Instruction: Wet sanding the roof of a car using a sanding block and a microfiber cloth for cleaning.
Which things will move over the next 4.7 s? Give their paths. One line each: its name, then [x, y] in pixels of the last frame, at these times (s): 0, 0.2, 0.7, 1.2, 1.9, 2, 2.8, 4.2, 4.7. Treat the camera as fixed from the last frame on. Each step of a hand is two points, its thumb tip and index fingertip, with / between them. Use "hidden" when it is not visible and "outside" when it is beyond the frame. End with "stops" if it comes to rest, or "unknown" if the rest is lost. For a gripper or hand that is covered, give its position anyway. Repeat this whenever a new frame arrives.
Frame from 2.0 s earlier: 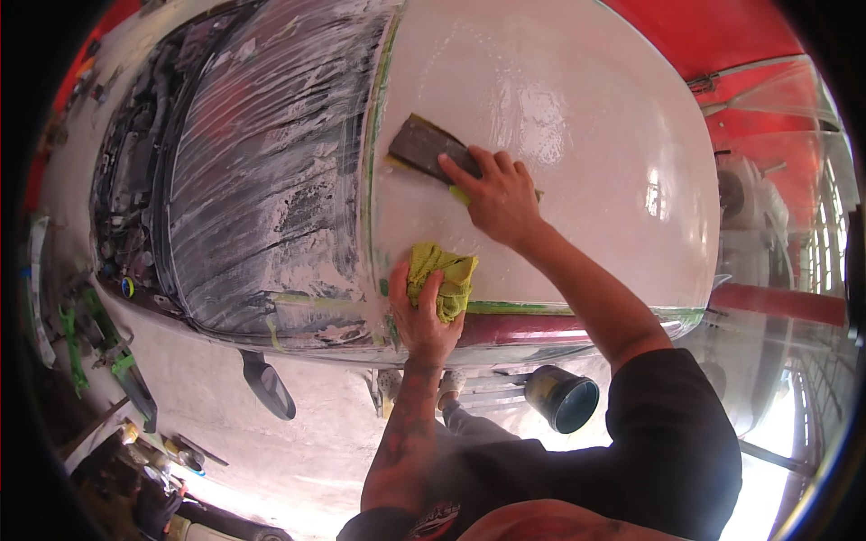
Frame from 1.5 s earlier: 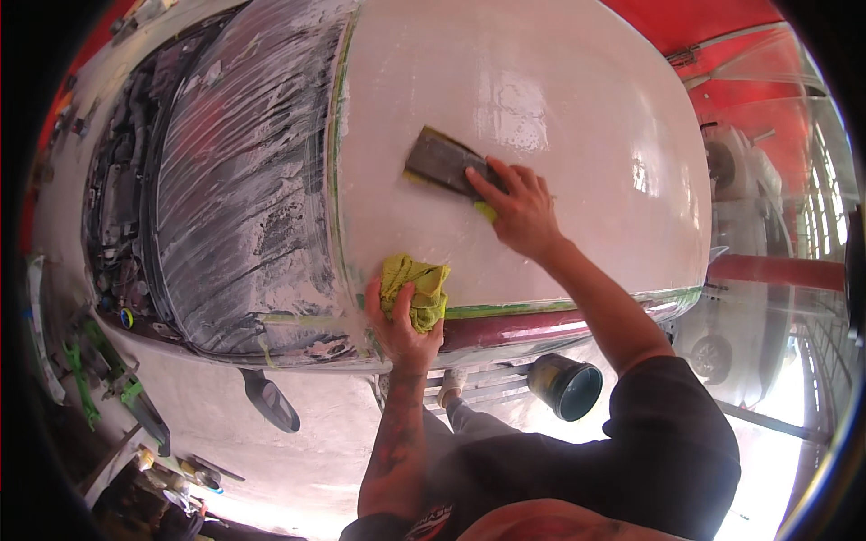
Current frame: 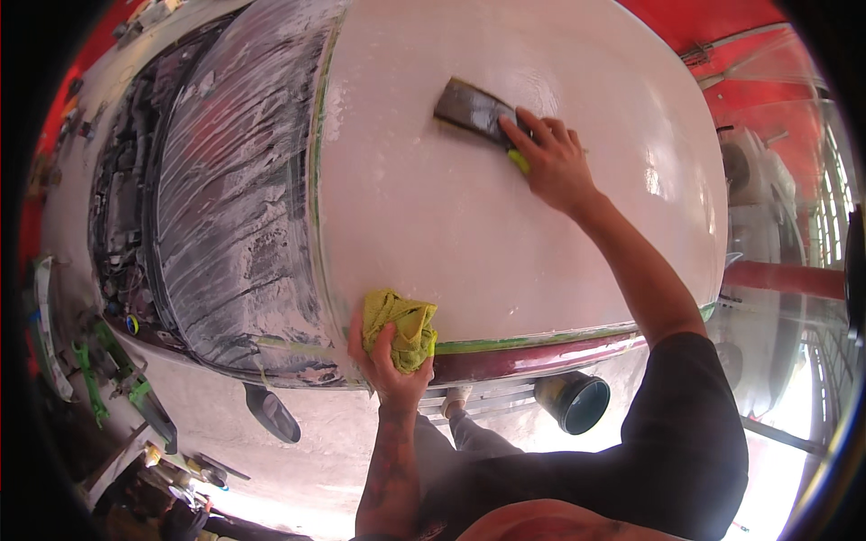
dark sanding block with sandpaper: [492, 119] [508, 22] [513, 24] [538, 34] [487, 233] [492, 235] [550, 145] [418, 93] [416, 58]
yellow-green microfiber cloth: [401, 327] [408, 320] [412, 318] [413, 315] [389, 327] [391, 326] [395, 312] [402, 310] [405, 313]
right hand: [525, 152]/[502, 119] [526, 57]/[516, 29] [526, 65]/[512, 38] [545, 75]/[539, 48] [532, 241]/[514, 205] [530, 252]/[509, 219] [548, 190]/[546, 158] [442, 147]/[412, 112] [431, 112]/[419, 79]

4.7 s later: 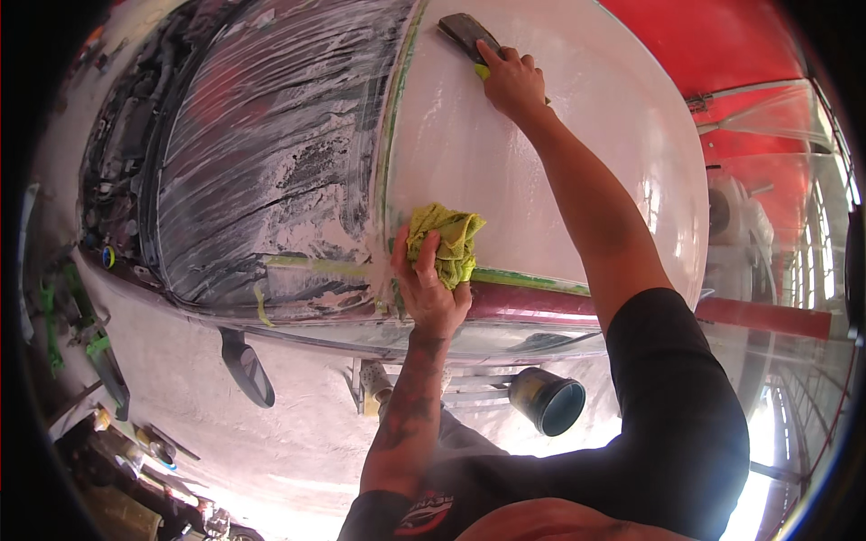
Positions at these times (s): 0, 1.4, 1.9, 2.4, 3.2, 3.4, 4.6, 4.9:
dark sanding block with sandpaper: [479, 42] [501, 104] [494, 109] [472, 149] [499, 22] [482, 197] [533, 181] [560, 167]
yellow-green microfiber cloth: [445, 241] [437, 255] [440, 257] [434, 260] [441, 251] [435, 256] [419, 246] [417, 239]
left hand: [452, 267]/[428, 236] [456, 283]/[427, 249] [451, 281]/[430, 251] [453, 280]/[430, 252] [449, 277]/[429, 244] [450, 278]/[426, 247] [431, 263]/[408, 233] [430, 259]/[406, 227]
right hand: [479, 87]/[475, 59] [538, 128]/[514, 99] [525, 128]/[506, 98] [508, 163]/[484, 134] [506, 55]/[501, 32] [511, 228]/[491, 199] [554, 213]/[550, 183] [559, 206]/[562, 175]

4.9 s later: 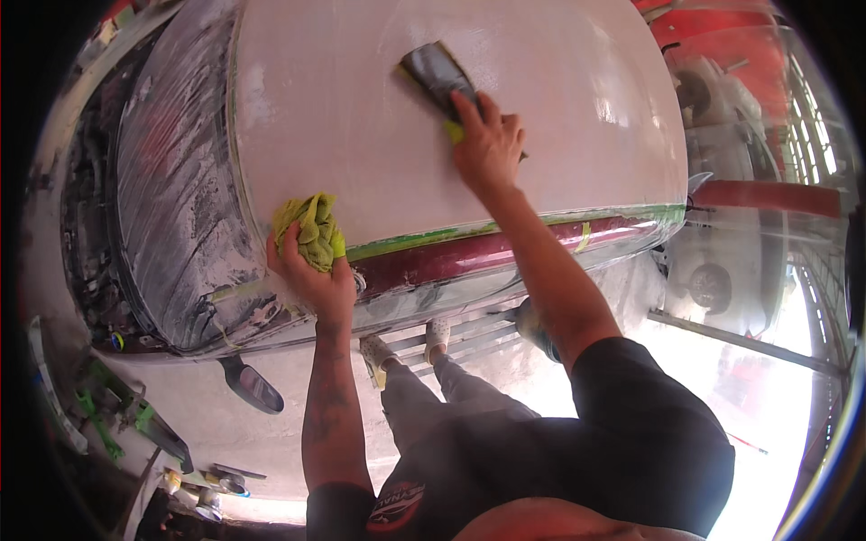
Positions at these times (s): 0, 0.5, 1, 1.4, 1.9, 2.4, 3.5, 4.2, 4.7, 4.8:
dark sanding block with sandpaper: [452, 89] [541, 73] [490, 93] [420, 96] [388, 118] [286, 155] [281, 131] [276, 49] [285, 99] [277, 151]
yellow-green microfiber cloth: [307, 230] [316, 223] [394, 176] [208, 282] [241, 266] [245, 270] [250, 268] [253, 258] [249, 270] [251, 271]
left hand: [332, 242]/[289, 226] [348, 232]/[297, 217] [391, 201]/[365, 170] [246, 269]/[206, 281] [265, 268]/[227, 281] [273, 269]/[231, 279] [275, 266]/[236, 278] [279, 263]/[236, 276] [276, 274]/[233, 284] [276, 275]/[234, 285]
right hand: [468, 132]/[457, 98] [526, 105]/[540, 81] [459, 134]/[475, 106] [393, 149]/[396, 112] [383, 171]/[376, 126] [295, 190]/[285, 152] [284, 177]/[276, 137] [283, 107]/[271, 74] [292, 147]/[278, 113] [291, 185]/[272, 153]

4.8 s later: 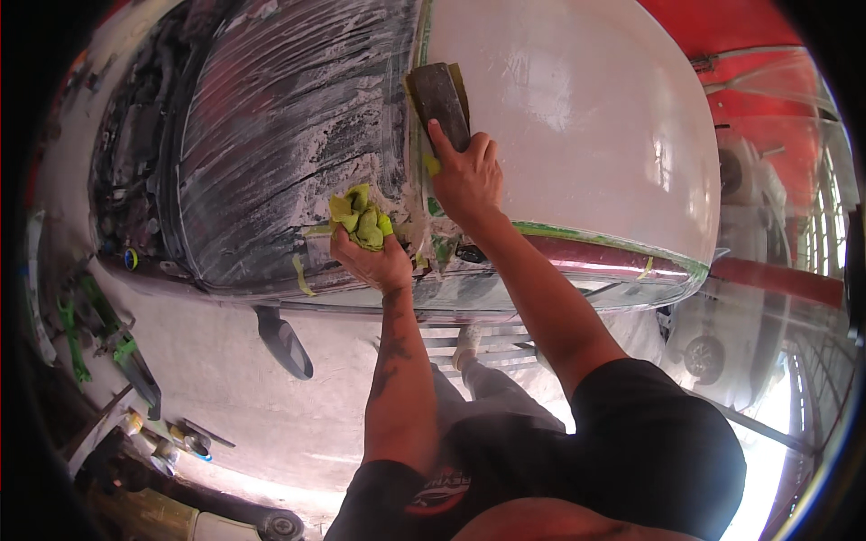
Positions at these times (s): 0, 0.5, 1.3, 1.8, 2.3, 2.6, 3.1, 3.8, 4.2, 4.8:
dark sanding block with sandpaper: [442, 114] [450, 115] [459, 138] [472, 130] [485, 123] [647, 168] [655, 149] [659, 149] [597, 72] [542, 80]
yellow-green microfiber cloth: [359, 216] [353, 217] [345, 217] [337, 214] [331, 209] [336, 204] [351, 214] [356, 186] [351, 199] [353, 213]
left hand: [382, 230]/[337, 225] [377, 224]/[333, 222] [371, 226]/[326, 224] [361, 224]/[317, 223] [357, 220]/[310, 219] [362, 210]/[316, 214] [370, 195]/[329, 194] [379, 200]/[329, 203] [377, 209]/[327, 210] [377, 218]/[331, 220]
right hand: [443, 148]/[437, 113] [471, 150]/[465, 108] [489, 175]/[476, 140] [500, 179]/[491, 138] [513, 178]/[506, 136] [620, 188]/[633, 168] [631, 171]/[646, 155] [628, 167]/[643, 151] [575, 96]/[583, 72] [554, 115]/[544, 83]

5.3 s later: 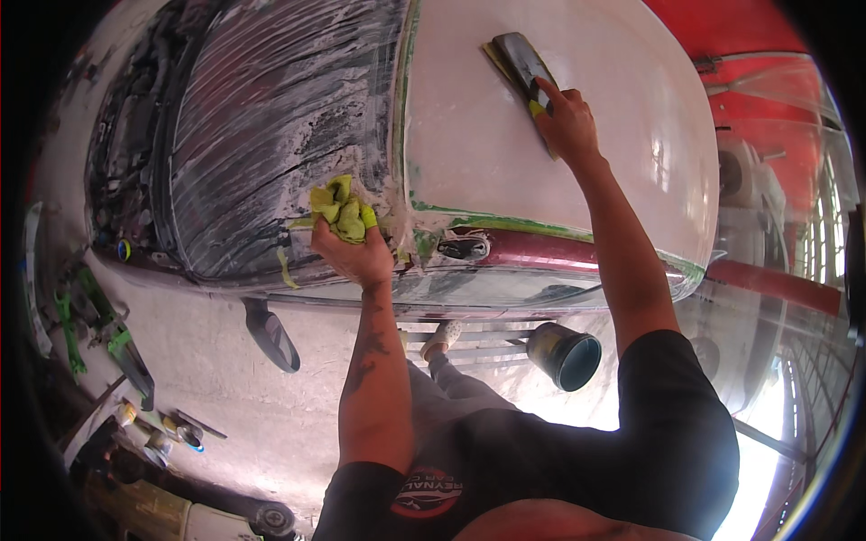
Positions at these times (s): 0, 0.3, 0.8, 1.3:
dark sanding block with sandpaper: [530, 77] [532, 71] [491, 40] [457, 56]
right hand: [541, 114]/[538, 80] [536, 113]/[534, 75] [474, 78]/[479, 46] [435, 100]/[442, 64]

